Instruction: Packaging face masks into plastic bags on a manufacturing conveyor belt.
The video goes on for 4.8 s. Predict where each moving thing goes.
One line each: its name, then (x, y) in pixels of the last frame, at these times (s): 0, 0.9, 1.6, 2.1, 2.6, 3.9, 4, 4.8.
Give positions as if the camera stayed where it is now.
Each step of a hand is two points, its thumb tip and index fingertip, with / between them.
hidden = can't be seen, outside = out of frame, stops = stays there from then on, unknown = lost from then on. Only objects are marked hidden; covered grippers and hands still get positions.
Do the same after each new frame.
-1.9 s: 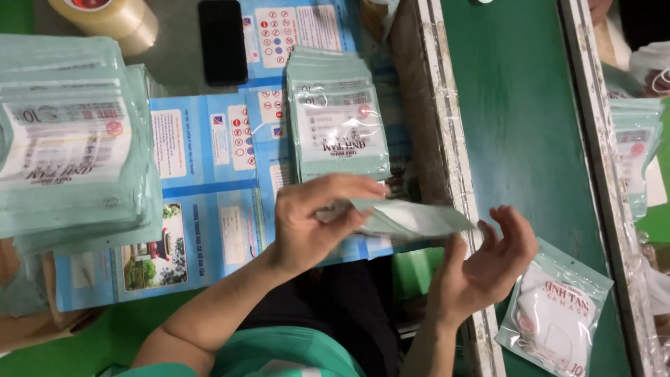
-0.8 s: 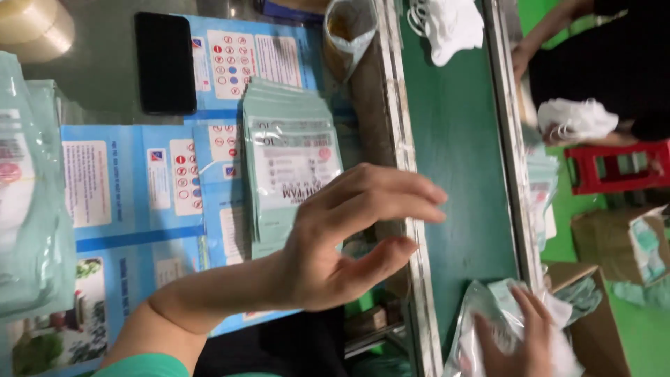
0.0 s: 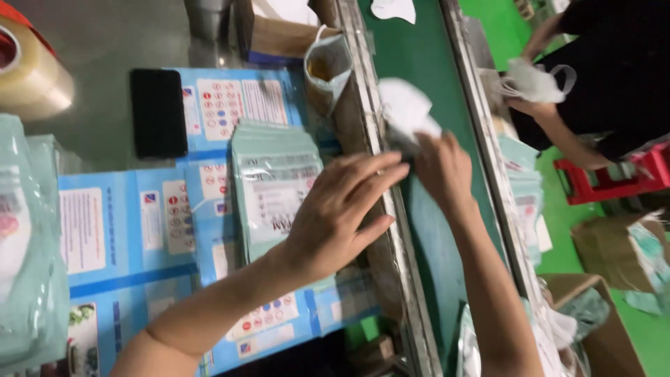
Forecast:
stack of white face masks: (406, 110) outside outside outside outside outside outside (311, 372)
mint green plastic mask pouch: (283, 209) (283, 209) (283, 209) (304, 232) (312, 250) (360, 324) (393, 358) (289, 339)
left hand: (395, 217)/(400, 172) outside/(523, 301) (487, 366)/(509, 328) (319, 314)/(330, 314) (328, 317)/(333, 315) outside outside (216, 293)/(231, 281)
right hand: (423, 154)/(419, 137) (499, 369)/(544, 348) (531, 368)/(539, 344) outside (363, 344)/(359, 333) outside outside outside

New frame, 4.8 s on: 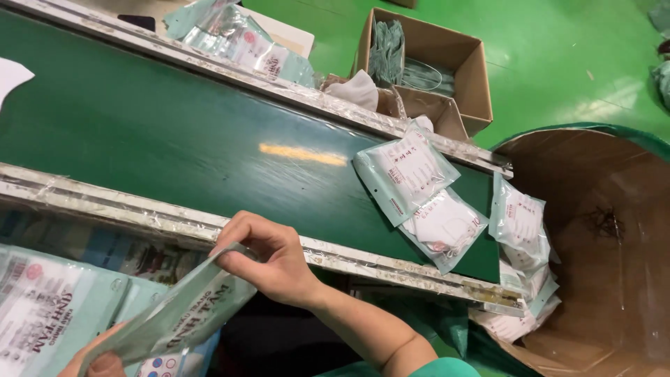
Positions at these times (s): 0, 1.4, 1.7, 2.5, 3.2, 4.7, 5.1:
mint green pouch of masks: (445, 228) (559, 267) (557, 308) hidden hidden hidden hidden
stack of white face masks: (178, 323) (232, 124) stops
mint green plastic mask pouch: (173, 316) (345, 133) stops
left hand: (103, 352)/(114, 330) (227, 255)/(222, 222) (295, 246)/(298, 219) (398, 259)/(404, 227) (427, 315)/(425, 294) (444, 328)/(434, 337) (451, 315)/(444, 324)
right hand: (222, 264)/(218, 257) (538, 261)/(544, 246) (540, 287)/(535, 265) (438, 233)/(437, 210) (459, 232)/(468, 226) (437, 217)/(448, 212) (476, 237)/(493, 214)

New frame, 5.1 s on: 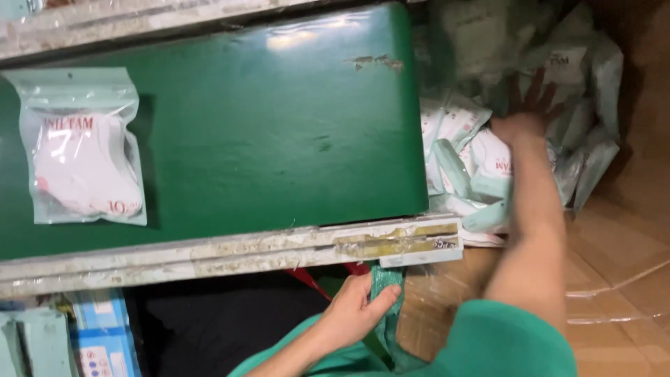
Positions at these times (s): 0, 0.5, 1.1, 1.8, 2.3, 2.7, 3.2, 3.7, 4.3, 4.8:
cardboard-lined green sack bin: (560, 199) (560, 199) (560, 199) (560, 199) (560, 199) (560, 199) (556, 285) outside stops
left hand: (395, 290)/(391, 297) (400, 266)/(392, 274) (396, 270)/(389, 274) (405, 268)/(394, 279) (396, 241)/(391, 246) (406, 272)/(396, 277) (415, 333)/(404, 317) outside outside outside
right hand: (486, 113)/(514, 69) (458, 183)/(469, 144) (413, 97)/(431, 75) (418, 59)/(426, 21) (516, 22)/(532, 18) (490, 144)/(517, 130) (492, 321)/(538, 291) unknown

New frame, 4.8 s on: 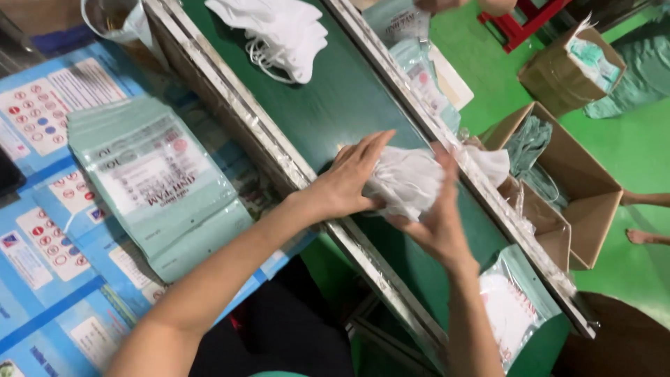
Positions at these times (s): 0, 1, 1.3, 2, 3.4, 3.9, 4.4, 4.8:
stack of white face masks: (406, 181) (388, 181) (389, 185) (187, 232) (283, 205) (370, 273) (330, 288) (655, 335)
mint green plastic mask pouch: (155, 178) (155, 178) (146, 177) (126, 173) (260, 202) (321, 262) (297, 272) (659, 349)
left hand: (387, 198)/(392, 134) (365, 203)/(366, 150) (194, 204)/(200, 203) (172, 195)/(169, 193) (247, 299)/(262, 273) unknown
right hand: (392, 219)/(451, 150) (410, 190)/(410, 166) (414, 184)/(408, 180) (226, 206)/(227, 200) (299, 236)/(297, 220) (339, 245)/(355, 225) (349, 260)/(347, 258) (636, 349)/(660, 355)

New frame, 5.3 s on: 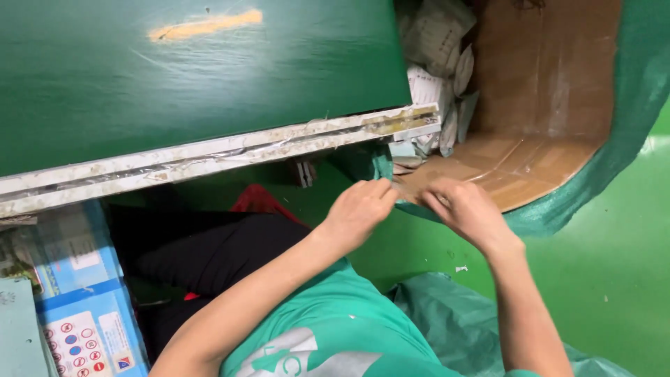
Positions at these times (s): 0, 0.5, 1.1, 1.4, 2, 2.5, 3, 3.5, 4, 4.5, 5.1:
cardboard-lined green sack bin: (518, 110) (526, 78) (450, 61) (433, 56) (394, 46) (356, 36) (356, 36) hidden hidden hidden hidden
stack of white face masks: hidden hidden outside outside outside outside (1, 125) (16, 112) outside outside outside
left hand: (384, 210)/(394, 198) (387, 193)/(384, 188) (366, 193)/(366, 169) (201, 262)/(196, 239) outside (123, 145)/outside (133, 144)/outside outside outside outside outside
right hand: (422, 207)/(419, 191) (435, 173)/(433, 169) (333, 144)/(307, 115) outside outside (69, 122)/outside (78, 153)/outside (77, 75)/(40, 6) outside outside outside

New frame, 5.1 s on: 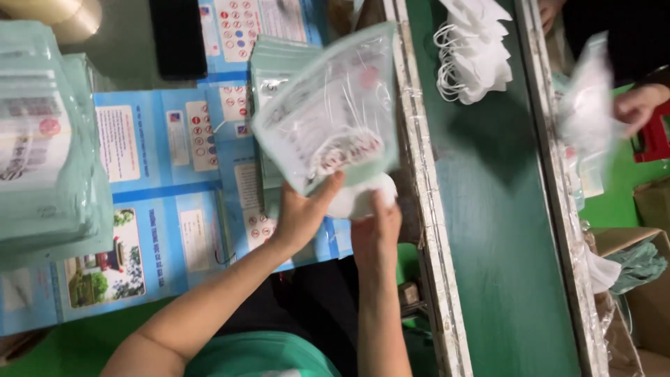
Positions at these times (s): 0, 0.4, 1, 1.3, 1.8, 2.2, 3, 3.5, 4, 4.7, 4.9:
stack of white face masks: (354, 173) (384, 148) (509, 240) (497, 271) (511, 278) (586, 335) (586, 335) (586, 335) (586, 335) (586, 335) hidden
mint green plastic mask pouch: (333, 113) (365, 140) (484, 236) (490, 258) (516, 274) (589, 329) (589, 329) (589, 329) (589, 329) (589, 329) hidden
mint green pouch of masks: hidden (503, 148) (503, 148) (503, 148) (503, 148) (495, 181) (555, 367) stops
stack of white face masks: hidden hidden hidden hidden hidden hidden outside outside (513, 227) (523, 232) (533, 235)
left hand: (340, 179)/(341, 165) (379, 271)/(376, 257) (390, 238)/(394, 232) (387, 226)/(382, 227) (453, 273)/(451, 268) (463, 240)/(492, 214) (341, 236)/(347, 234) (369, 184)/(372, 167) (475, 231)/(516, 172) (487, 239)/(513, 173) (443, 215)/(467, 187)
right hand: (372, 194)/(375, 182) (398, 205)/(393, 195) (446, 254)/(468, 247) (470, 248)/(472, 245) (470, 287)/(469, 270) (545, 321)/(563, 310) outside (426, 1)/outside (488, 242)/(563, 212) (524, 242)/(545, 219) (533, 244)/(543, 228)

